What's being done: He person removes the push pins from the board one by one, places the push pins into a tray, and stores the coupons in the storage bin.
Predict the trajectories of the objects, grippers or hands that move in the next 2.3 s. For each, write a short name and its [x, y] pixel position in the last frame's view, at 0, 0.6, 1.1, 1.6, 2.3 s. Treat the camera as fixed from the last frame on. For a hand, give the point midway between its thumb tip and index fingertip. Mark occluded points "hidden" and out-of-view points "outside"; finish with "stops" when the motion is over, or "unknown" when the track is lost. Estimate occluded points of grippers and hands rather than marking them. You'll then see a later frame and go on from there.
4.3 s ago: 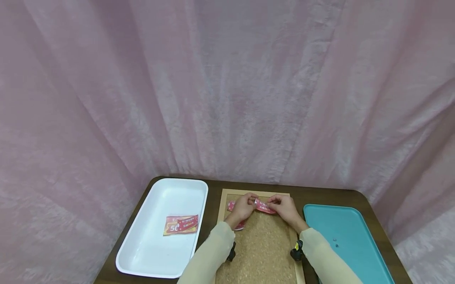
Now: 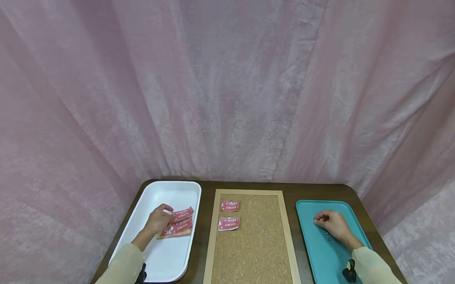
left hand: [172, 212] [171, 219] [172, 211] [184, 202] [206, 195]
right hand: [312, 220] [312, 220] [303, 213] [288, 208] [265, 209]

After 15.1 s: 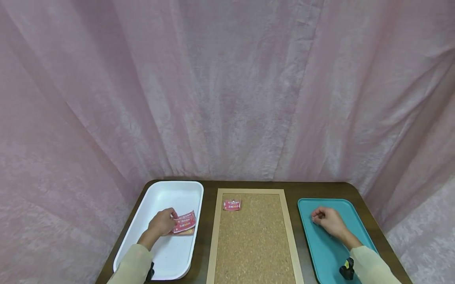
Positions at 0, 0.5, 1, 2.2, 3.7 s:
left hand: [175, 220] [176, 219] [176, 215] [192, 195] [213, 194]
right hand: [309, 217] [312, 221] [311, 220] [279, 208] [256, 204]

